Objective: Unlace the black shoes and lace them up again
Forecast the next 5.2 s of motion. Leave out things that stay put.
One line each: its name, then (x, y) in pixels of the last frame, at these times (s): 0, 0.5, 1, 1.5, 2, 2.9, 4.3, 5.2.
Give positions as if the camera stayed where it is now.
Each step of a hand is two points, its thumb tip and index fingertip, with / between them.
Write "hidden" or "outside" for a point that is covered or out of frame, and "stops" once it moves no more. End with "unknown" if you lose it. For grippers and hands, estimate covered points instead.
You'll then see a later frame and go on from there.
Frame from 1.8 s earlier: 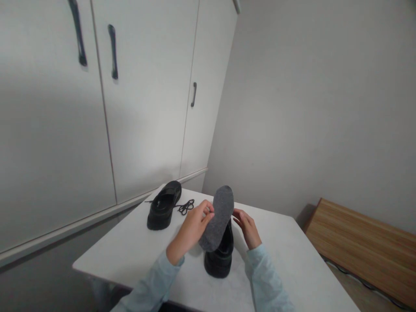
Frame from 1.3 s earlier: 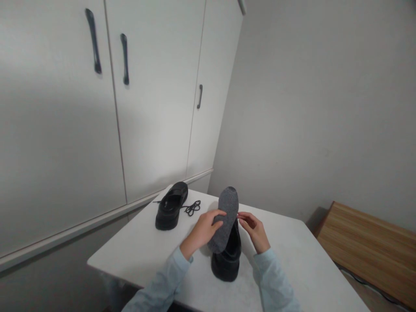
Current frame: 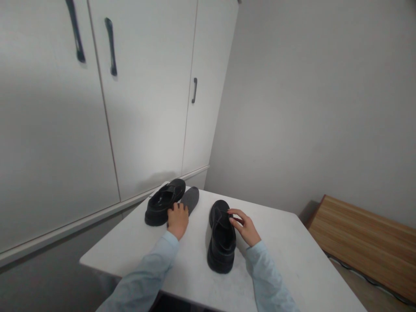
black leather shoe: (222, 237) (222, 237) (224, 233) (222, 231) (204, 212) (190, 205) stops
left hand: (184, 211)/(187, 209) (209, 216)/(211, 211) (226, 254)/(233, 239) (222, 248)/(228, 238) (197, 225)/(206, 216) (183, 217)/(190, 207) (229, 244)/(230, 246) (201, 213)/(202, 210)
right hand: (231, 219)/(228, 213) (231, 219)/(228, 214) (233, 217)/(229, 213) (236, 221)/(231, 219) (238, 226)/(230, 223) (237, 226)/(230, 223) (233, 232)/(226, 233) (236, 231)/(227, 231)

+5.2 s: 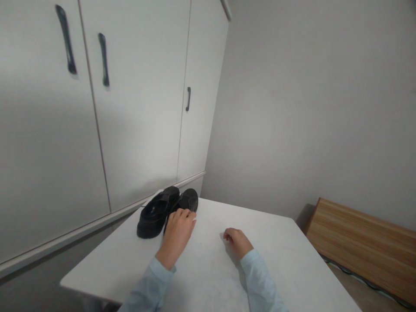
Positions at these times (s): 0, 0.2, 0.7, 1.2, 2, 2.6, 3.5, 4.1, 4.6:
black leather shoe: (183, 211) (183, 213) (183, 215) (184, 214) (207, 221) (225, 238) (231, 242) stops
left hand: (194, 222)/(196, 219) (184, 223)/(187, 215) (179, 228)/(185, 217) (181, 222)/(187, 214) (208, 236)/(216, 227) (230, 258)/(238, 246) (239, 257)/(240, 243) (186, 230)/(185, 218) (188, 226)/(185, 215)
right hand: (232, 239)/(223, 240) (232, 239)/(223, 239) (232, 238)/(223, 237) (232, 236)/(224, 236) (237, 231)/(230, 229) (238, 219)/(235, 221) (235, 222)/(233, 219) unknown

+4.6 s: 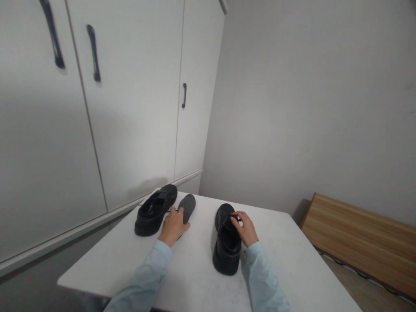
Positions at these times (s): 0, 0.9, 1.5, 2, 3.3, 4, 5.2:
grey insole: (183, 215) (205, 228) (205, 233) (205, 233) (205, 234) (202, 237) (209, 265)
black leather shoe: (227, 239) (227, 239) (227, 239) (227, 239) (226, 240) (223, 240) (222, 232)
black shoelace: hidden (185, 211) (185, 211) (187, 207) (192, 219) stops
left hand: (186, 223)/(183, 212) (207, 237)/(207, 221) (206, 230)/(206, 225) (191, 215)/(193, 208) (204, 209)/(205, 203) (207, 201)/(211, 201) (220, 232)/(225, 235)
right hand: (232, 217)/(230, 216) (232, 217)/(230, 215) (232, 218)/(231, 216) (232, 218)/(230, 215) (233, 230)/(231, 218) (230, 223)/(229, 222) (226, 224)/(225, 224)

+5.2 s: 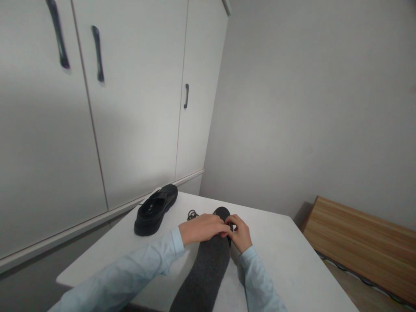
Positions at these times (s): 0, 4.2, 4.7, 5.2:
black leather shoe: (222, 234) (217, 245) stops

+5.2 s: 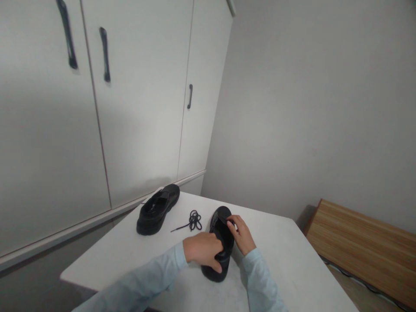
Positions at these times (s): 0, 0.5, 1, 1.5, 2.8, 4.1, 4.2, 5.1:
black shoelace: (194, 221) (194, 221) (194, 221) (194, 221) (198, 234) (203, 233) stops
left hand: (221, 274)/(215, 258) (222, 275)/(212, 258) (218, 230)/(220, 234) (176, 232)/(179, 226) (210, 213)/(211, 215) (213, 215)/(214, 216) stops
right hand: (227, 223)/(225, 221) (231, 232)/(220, 222) (229, 232)/(218, 228) (229, 235)/(218, 230) (221, 224)/(219, 215) (224, 220)/(219, 215) (223, 221)/(219, 215) (223, 217)/(221, 218)

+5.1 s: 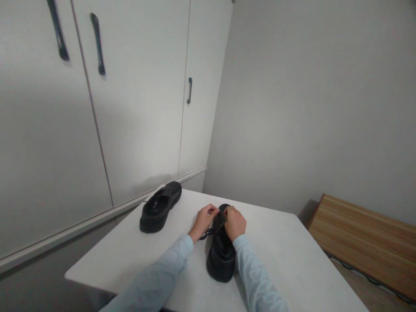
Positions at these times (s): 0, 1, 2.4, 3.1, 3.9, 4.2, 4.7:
black shoelace: (208, 231) (200, 228) (200, 228) (208, 226) (214, 220) (214, 219) (223, 218)
left hand: (219, 210)/(219, 213) (235, 212)/(237, 213) (236, 217)/(237, 217) (205, 221)/(204, 219) (208, 231)/(209, 229) (208, 212)/(212, 212) (227, 205)/(227, 208)
right hand: (227, 214)/(225, 215) (241, 218)/(242, 213) (239, 215)/(243, 223) (257, 203)/(254, 208) (252, 202)/(249, 209) (251, 201)/(249, 211) (247, 203)/(244, 210)

